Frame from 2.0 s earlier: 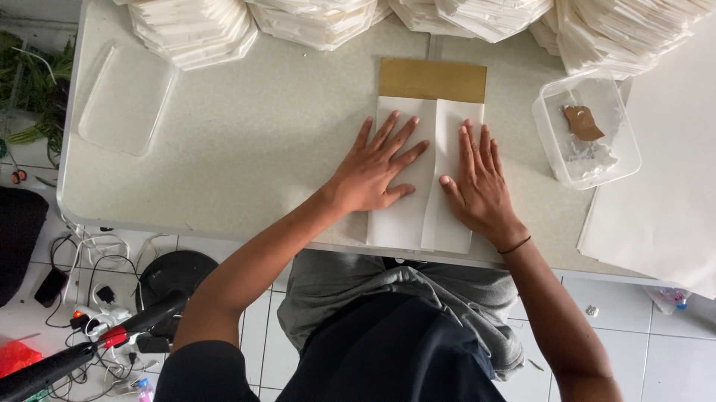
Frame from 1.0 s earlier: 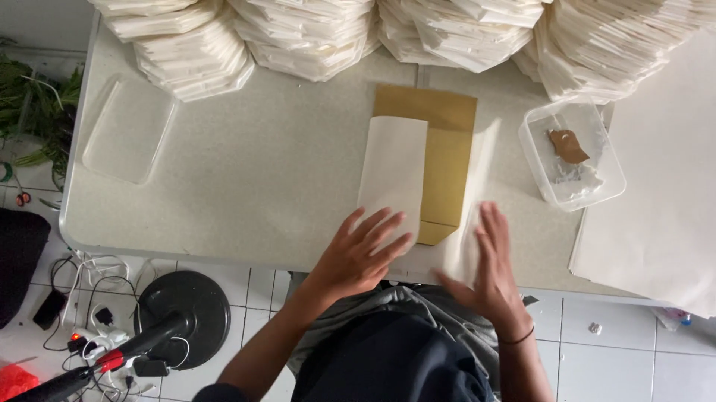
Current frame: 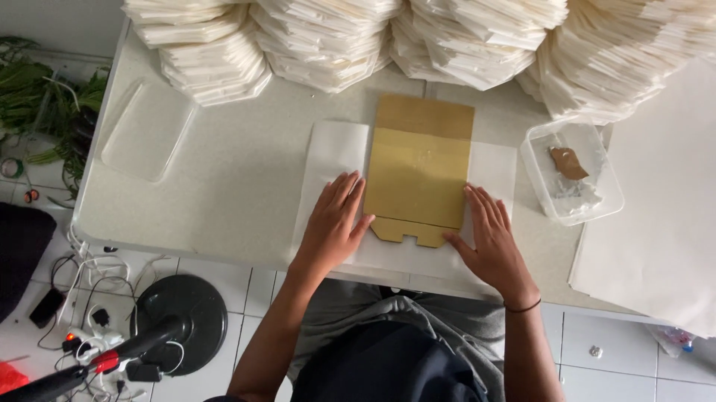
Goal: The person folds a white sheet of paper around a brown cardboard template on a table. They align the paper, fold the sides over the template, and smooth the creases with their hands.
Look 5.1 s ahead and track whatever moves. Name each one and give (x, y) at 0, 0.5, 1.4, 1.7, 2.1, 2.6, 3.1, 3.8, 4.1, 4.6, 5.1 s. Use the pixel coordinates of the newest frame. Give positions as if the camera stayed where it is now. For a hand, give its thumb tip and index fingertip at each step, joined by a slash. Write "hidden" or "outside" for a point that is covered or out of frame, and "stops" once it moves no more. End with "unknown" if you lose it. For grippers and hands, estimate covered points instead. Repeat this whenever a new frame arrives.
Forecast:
right hand: (440, 236)/(465, 190) (448, 230)/(471, 185) (448, 230)/(473, 186) (447, 231)/(473, 188) (447, 232)/(471, 189) (448, 232)/(473, 189) (448, 230)/(473, 190) (456, 223)/(471, 196) (458, 221)/(470, 195) (455, 230)/(471, 190) (459, 234)/(475, 194)

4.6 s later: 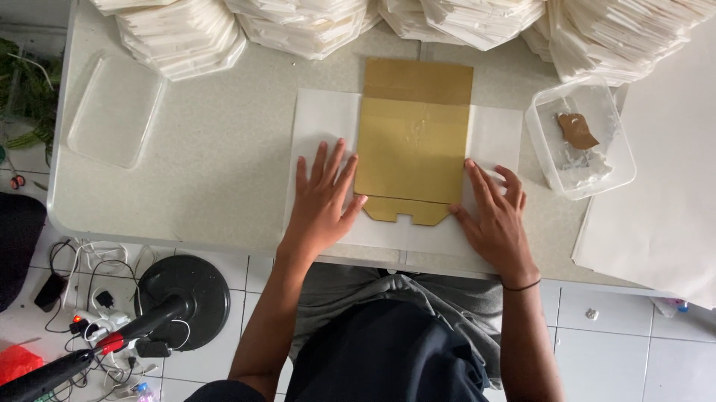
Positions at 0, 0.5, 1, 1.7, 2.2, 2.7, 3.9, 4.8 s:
left hand: (366, 197)/(357, 159) (369, 200)/(360, 160) (368, 199)/(361, 159) (368, 199)/(359, 159) (366, 197)/(359, 158) (366, 199)/(359, 159) (367, 196)/(360, 157) (342, 200)/(315, 151)
right hand: (450, 206)/(468, 163) (455, 210)/(472, 167) (453, 210)/(470, 167) (454, 208)/(468, 167) (453, 210)/(468, 166) (454, 210)/(468, 166) (456, 209)/(471, 167) (483, 206)/(554, 166)

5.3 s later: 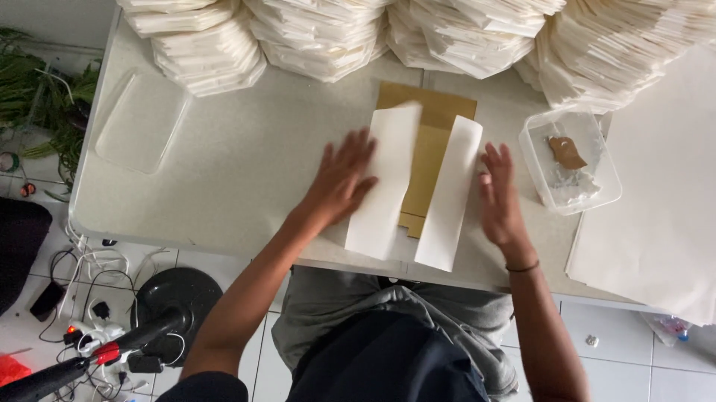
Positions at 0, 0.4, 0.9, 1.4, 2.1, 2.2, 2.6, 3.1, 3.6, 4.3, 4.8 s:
left hand: (377, 179)/(376, 140) (399, 190)/(408, 154) (401, 193)/(407, 155) (407, 190)/(428, 155) (404, 187)/(419, 156) (404, 185)/(418, 153) (405, 189)/(421, 155) (395, 174)/(409, 138) (394, 172)/(412, 138) (392, 175)/(424, 161) (393, 173)/(425, 160)
right hand: (486, 179)/(505, 145) (431, 188)/(451, 140) (400, 205)/(419, 152) (413, 210)/(421, 163) (416, 181)/(433, 132) (417, 185)/(432, 136) (417, 194)/(430, 139) (427, 164)/(448, 119) (401, 291)/(408, 205) (414, 278)/(401, 265) (434, 211)/(461, 163)

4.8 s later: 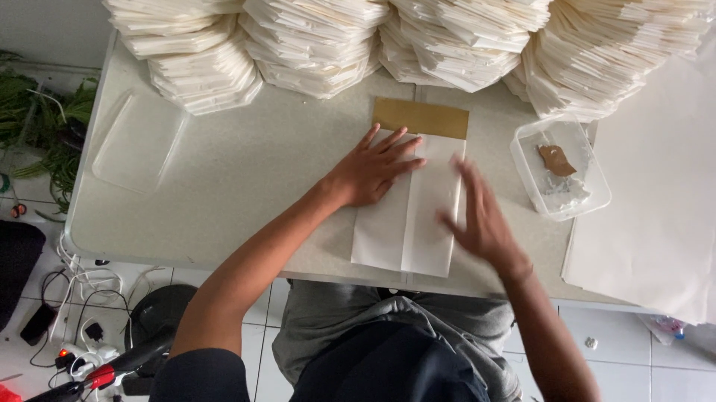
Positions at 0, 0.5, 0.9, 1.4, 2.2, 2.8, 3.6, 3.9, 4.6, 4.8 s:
left hand: (392, 178)/(423, 165) (403, 177)/(423, 148) (407, 176)/(426, 157) (405, 177)/(432, 161) (406, 177)/(429, 161) (409, 172)/(432, 156) (415, 176)/(414, 134) (414, 172)/(413, 131) (416, 173)/(425, 154) (416, 174)/(425, 155)
right hand: (434, 214)/(459, 166) (417, 189)/(437, 136) (409, 257)/(416, 194) (428, 266)/(412, 264) (424, 268)/(414, 265) (415, 170)/(428, 119) (408, 179)/(422, 127) (404, 192)/(419, 129) (411, 204)/(430, 123) (423, 153)/(444, 102)

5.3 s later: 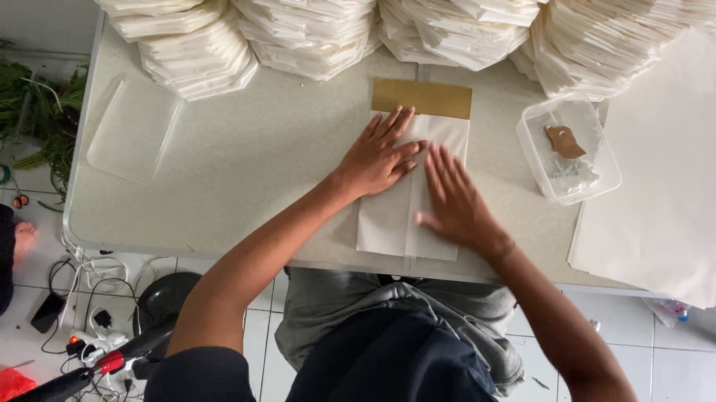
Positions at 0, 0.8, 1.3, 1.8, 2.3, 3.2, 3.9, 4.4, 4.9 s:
white paper sheet: (413, 184) (416, 182) (413, 181) (413, 182) (412, 171) (442, 175) (445, 174) (445, 174) (439, 181)
left hand: (414, 164)/(417, 147) (417, 162)/(430, 136) (421, 187)/(423, 134) (395, 334)/(432, 275) (376, 213)/(383, 186) (385, 224)/(387, 189) (384, 220)/(388, 188) (385, 221)/(389, 187) (378, 192)/(388, 168)
right hand: (408, 226)/(422, 158) (423, 156)/(423, 111) (409, 154)/(414, 105) (413, 155)/(410, 110) (411, 166)/(426, 104) (515, 236)/(565, 230) (554, 201)/(587, 180) (565, 197)/(588, 176) (489, 148)/(450, 134)

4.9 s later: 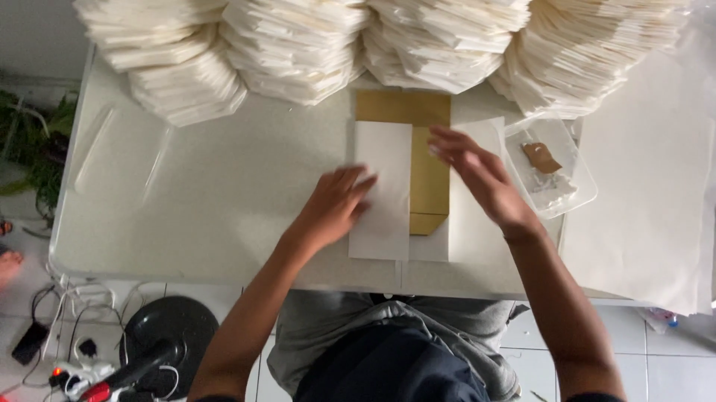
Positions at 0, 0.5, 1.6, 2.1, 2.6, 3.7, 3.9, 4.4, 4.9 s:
left hand: (367, 205)/(375, 181) (377, 203)/(382, 161) stops
right hand: (468, 160)/(432, 147) (423, 141)/(404, 129) (420, 141)/(405, 133) (417, 141)/(405, 137) (412, 150)/(399, 125) (414, 154)/(404, 147) (409, 165)/(407, 170) (415, 178)/(407, 183) (412, 180)/(403, 188)

